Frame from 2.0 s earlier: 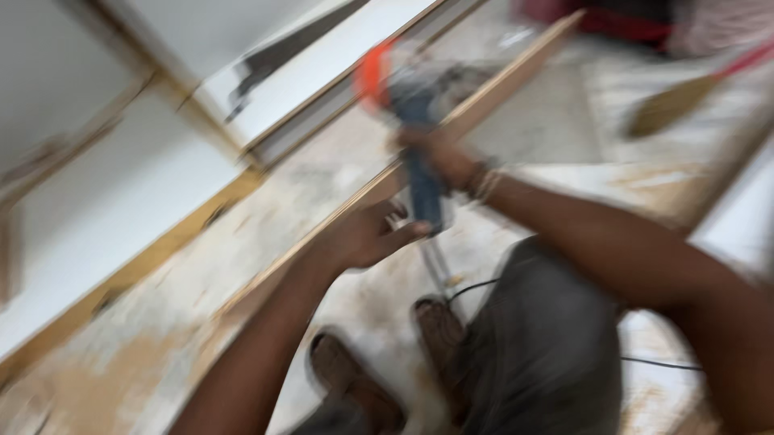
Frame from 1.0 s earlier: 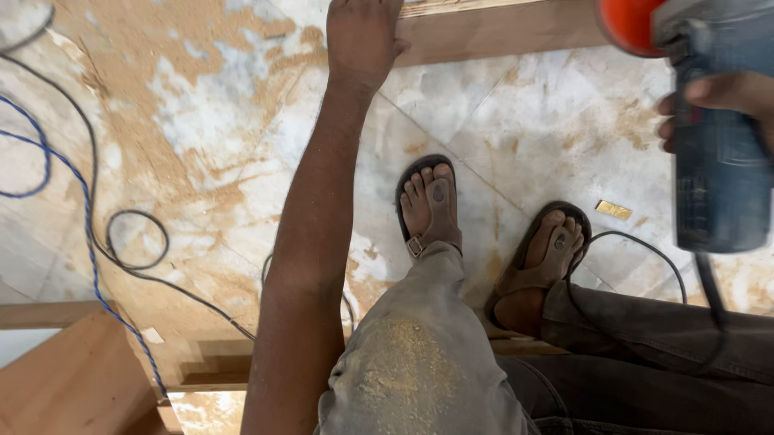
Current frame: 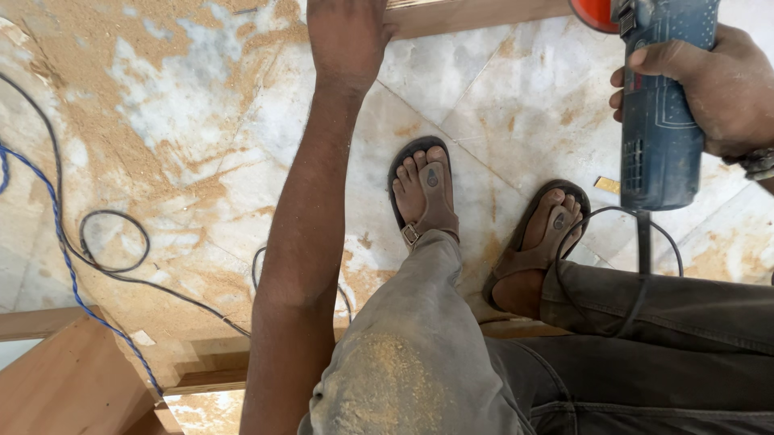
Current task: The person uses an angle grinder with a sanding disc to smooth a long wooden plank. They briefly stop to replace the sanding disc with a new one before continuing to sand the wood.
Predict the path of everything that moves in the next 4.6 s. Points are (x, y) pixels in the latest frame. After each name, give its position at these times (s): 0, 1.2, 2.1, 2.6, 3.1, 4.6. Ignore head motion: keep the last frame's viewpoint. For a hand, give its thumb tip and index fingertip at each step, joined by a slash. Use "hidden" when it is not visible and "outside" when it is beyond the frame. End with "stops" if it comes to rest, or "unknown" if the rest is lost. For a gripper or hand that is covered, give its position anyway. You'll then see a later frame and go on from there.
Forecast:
blue angle grinder: (663, 91) (601, 113) (570, 117) (589, 121) (608, 121) (625, 113)
long wooden plank: (508, 12) (507, 12) (481, 16) (492, 16) (506, 19) (533, 10)
worn sanding disc with orange backing pad: (595, 10) (564, 22) (522, 31) (539, 32) (559, 32) (593, 18)
left hand: (398, 24)/outside (421, 32)/(411, 10) (425, 36)/(413, 11) (426, 36)/(414, 10) (427, 38)/(412, 14) (429, 38)/(417, 6)
right hand: (636, 67)/(638, 45) (577, 110)/(581, 94) (544, 117)/(549, 109) (560, 114)/(563, 108) (580, 109)/(582, 101) (601, 101)/(601, 95)

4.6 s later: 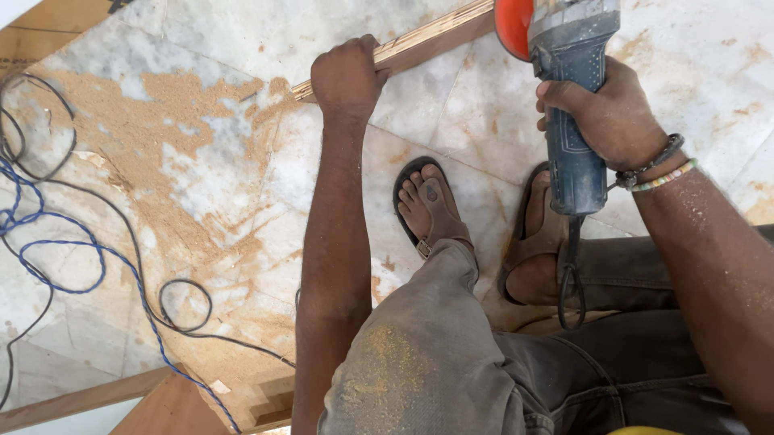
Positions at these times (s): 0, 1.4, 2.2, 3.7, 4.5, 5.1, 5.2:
blue angle grinder: (574, 97) (558, 100) (647, 63) outside outside outside outside
long wooden plank: (472, 24) (445, 31) outside outside stops
worn sanding disc with orange backing pad: (515, 22) (508, 14) outside hidden outside outside outside
left hand: (388, 73)/(369, 51) (386, 70)/(368, 48) (385, 70)/(366, 48) outside/(693, 66) outside (676, 15)/outside (668, 30)/outside
right hand: (546, 93)/(549, 86) (527, 107)/(535, 93) (627, 39)/(627, 28) outside outside outside outside

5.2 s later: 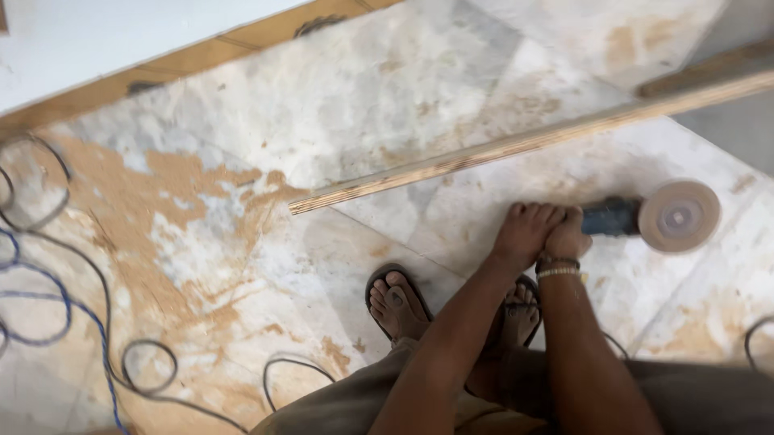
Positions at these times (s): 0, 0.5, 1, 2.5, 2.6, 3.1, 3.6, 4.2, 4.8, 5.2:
blue angle grinder: (614, 217) (577, 281) hidden hidden hidden hidden hidden hidden hidden hidden
worn sanding disc with orange backing pad: (678, 216) (707, 260) hidden hidden hidden hidden hidden hidden hidden hidden
left hand: (551, 235)/(561, 209) (521, 323)/(510, 281) outside unknown
right hand: (577, 203)/(558, 210) (574, 278)/(567, 290) outside unknown

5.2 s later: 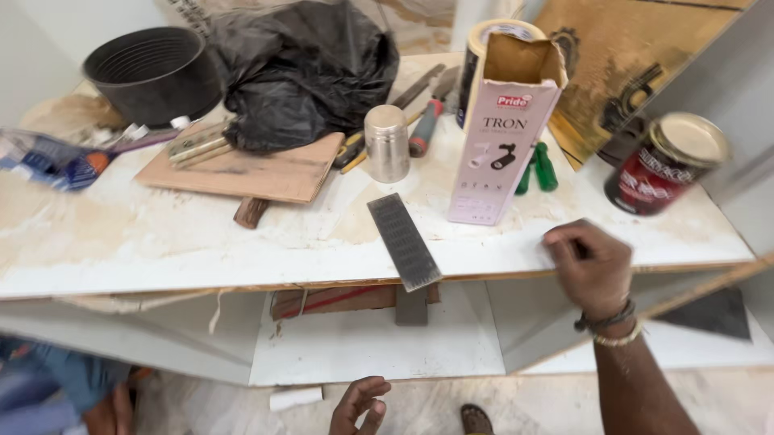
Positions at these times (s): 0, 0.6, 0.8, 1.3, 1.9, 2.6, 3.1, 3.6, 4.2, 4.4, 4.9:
dark brown sanding disc: (619, 143) (619, 143) (463, 145) (407, 141) (373, 141) outside outside (482, 336) outside outside outside
left hand: (380, 400)/(378, 386) (434, 434)/(442, 409) (396, 424)/(408, 403) (378, 394)/(384, 385) outside/(327, 434) outside (360, 415)/(363, 428) (496, 307)/(496, 321) outside outside outside
right hand: (553, 237)/(554, 239) (502, 151)/(495, 140) (451, 187)/(451, 164) (412, 166)/(415, 159) (367, 188)/(378, 191) outside outside (516, 338)/(512, 343) outside outside outside

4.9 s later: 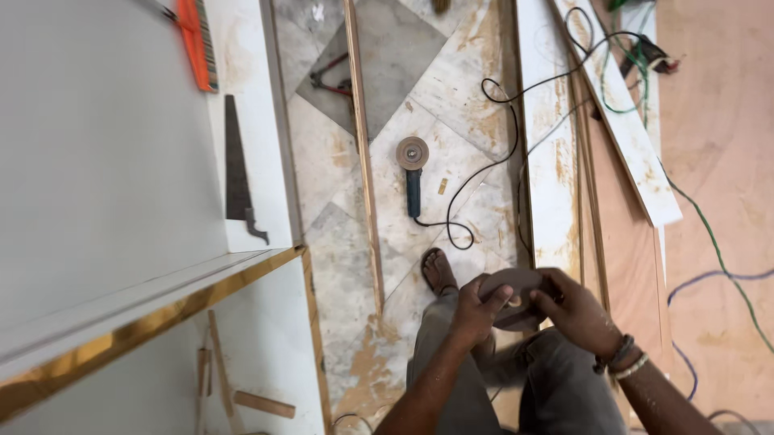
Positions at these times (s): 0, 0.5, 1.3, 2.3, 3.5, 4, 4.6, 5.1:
blue angle grinder: (414, 185) (413, 207) (320, 166) (359, 210) (387, 175) (428, 194) (456, 210) (461, 221)
dark brown sanding disc: (516, 298) (449, 176) (393, 206) stops
worn sanding disc with orange backing pad: (412, 153) (417, 167) (298, 134) (337, 143) (377, 121) (441, 136) (470, 170) (473, 173)
left hand: (506, 292)/(506, 290) (401, 217)/(377, 214) (346, 186)/(324, 192) (407, 257)/(391, 221) (360, 198)/(367, 171) (411, 204)/(413, 189) (431, 223)/(435, 212) (437, 218)/(440, 211)
right hand: (534, 296)/(535, 277) (445, 166)/(445, 158) (302, 151)/(314, 153) (394, 189)/(398, 202) (382, 154)/(363, 167) (412, 150)/(421, 173) (426, 173)/(439, 191) (429, 174)/(441, 187)

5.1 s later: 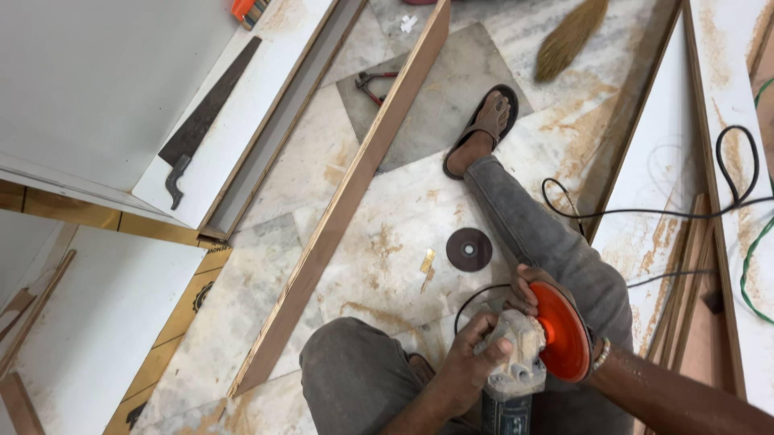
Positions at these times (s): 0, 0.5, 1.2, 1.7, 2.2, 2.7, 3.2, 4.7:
blue angle grinder: (510, 381) (475, 373) (452, 315) (420, 323) (436, 326) (456, 304) (466, 341) (466, 327)
worn sanding disc with orange backing pad: (559, 331) (508, 319) (506, 267) (428, 243) (442, 246) (428, 226) (422, 267) (444, 252)
left hand: (508, 340)/(516, 336) (448, 325)/(480, 313) (440, 275)/(462, 264) (362, 265)/(406, 244) (376, 260)/(415, 243) (406, 245)/(428, 224) (419, 259)/(441, 238) (419, 247)/(441, 228)
right hand: (528, 269)/(537, 300) (511, 256)/(503, 290) (518, 221)/(488, 219) (437, 218)/(428, 179) (450, 243)/(419, 213) (433, 218)/(430, 222) (418, 262)/(387, 234) (443, 252)/(445, 228)

